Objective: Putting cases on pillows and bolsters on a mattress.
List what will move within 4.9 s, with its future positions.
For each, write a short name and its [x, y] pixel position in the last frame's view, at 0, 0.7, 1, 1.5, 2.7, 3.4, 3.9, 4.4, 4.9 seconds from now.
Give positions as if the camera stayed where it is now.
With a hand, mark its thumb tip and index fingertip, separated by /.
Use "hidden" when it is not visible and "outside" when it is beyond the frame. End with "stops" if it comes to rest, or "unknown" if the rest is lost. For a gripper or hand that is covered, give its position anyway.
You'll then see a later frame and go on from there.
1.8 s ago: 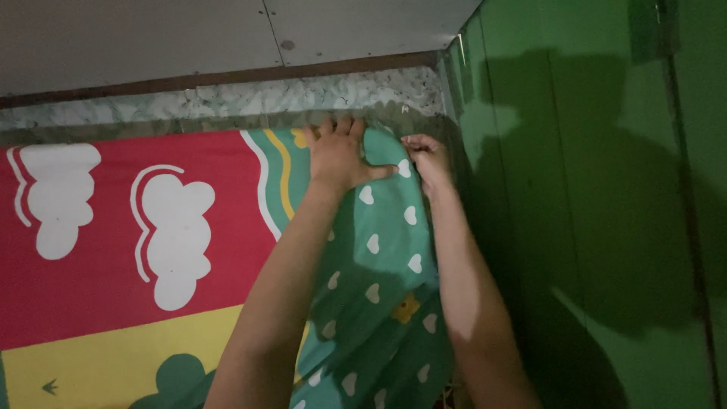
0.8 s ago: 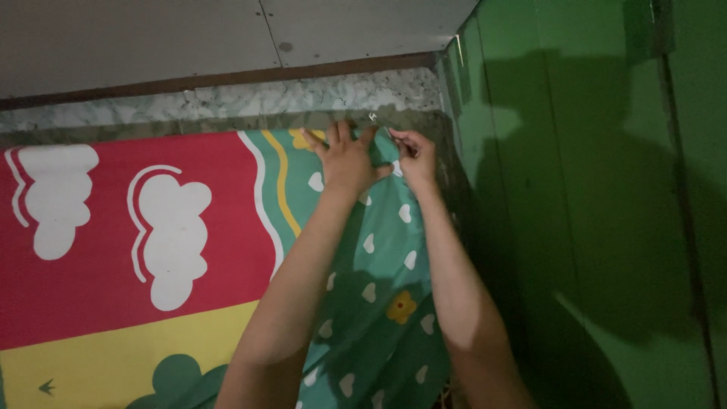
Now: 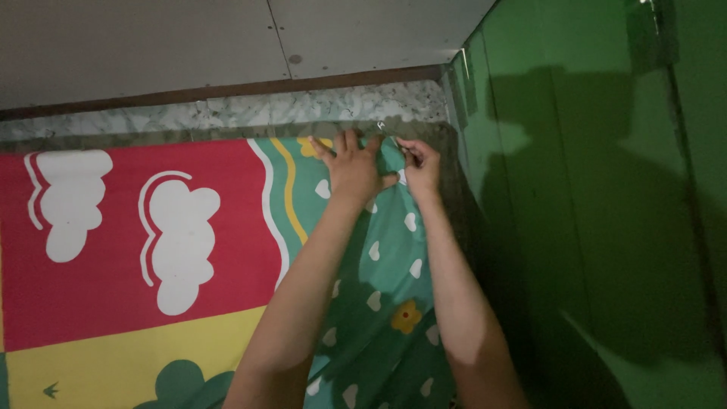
colorful patchwork bed sheet: [204, 284] [157, 326] [59, 398] stops
left hand: [395, 184]/[376, 138] [389, 242]/[369, 199] [282, 303]/[255, 264] outside/[94, 385] unknown
right hand: [406, 152]/[399, 142] [389, 188]/[404, 156] [367, 210]/[381, 178] [316, 277]/[311, 246] outside unknown

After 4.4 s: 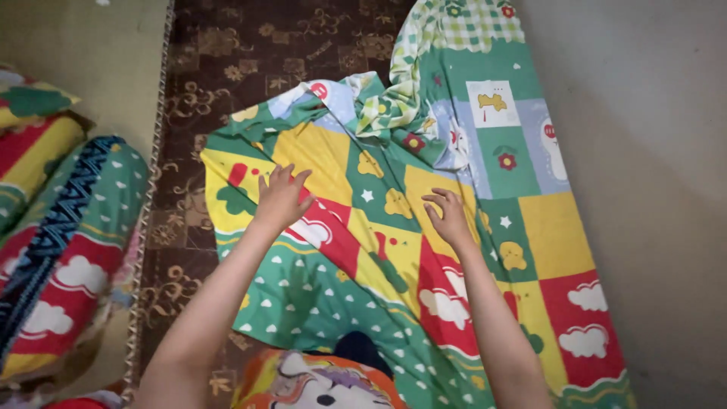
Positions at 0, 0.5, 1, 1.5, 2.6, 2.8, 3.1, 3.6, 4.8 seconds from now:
colorful patchwork bed sheet: [409, 210] [409, 210] [409, 210] [409, 210] [409, 210] [409, 210] [409, 210] [359, 223] [397, 211]
left hand: [314, 202]/[307, 172] [352, 182]/[344, 153] [375, 149]/[372, 119] [367, 147]/[378, 123] [343, 197]/[363, 186] [335, 228]/[359, 213] [353, 226]/[376, 215] [314, 269]/[320, 274] [318, 203]/[339, 207]
right hand: [426, 207]/[425, 199] [453, 188]/[450, 180] [466, 182]/[464, 175] [449, 224]/[453, 217] [375, 301]/[383, 297] [359, 284]/[384, 274] [355, 286]/[381, 276] [339, 280]/[375, 255] [308, 265]/[320, 269]

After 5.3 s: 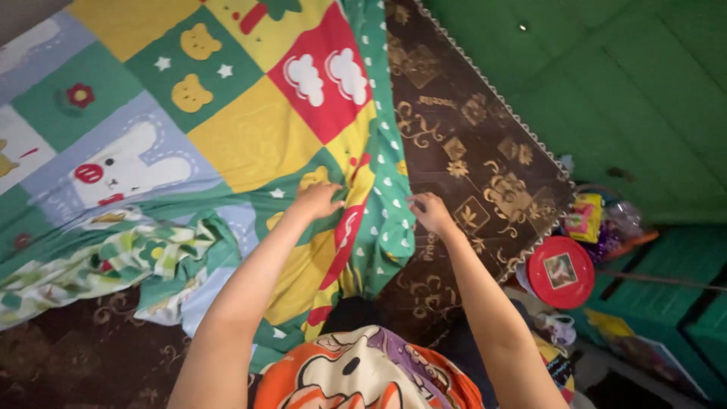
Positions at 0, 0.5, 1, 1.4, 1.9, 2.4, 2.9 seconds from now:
colorful patchwork bed sheet: [222, 165] [292, 186] [336, 192] [315, 195] [245, 208] stops
left hand: [342, 205]/[339, 187] [423, 228]/[415, 210] [458, 248]/[445, 231] [433, 259]/[419, 247] [419, 254]/[417, 244] [471, 255]/[465, 242] [477, 307]/[478, 273]
right hand: [410, 207]/[409, 199] [487, 223]/[482, 215] [536, 236]/[531, 230] [501, 244]/[496, 239] [480, 238]/[481, 223] [490, 232]/[497, 219] [496, 256]/[508, 247]

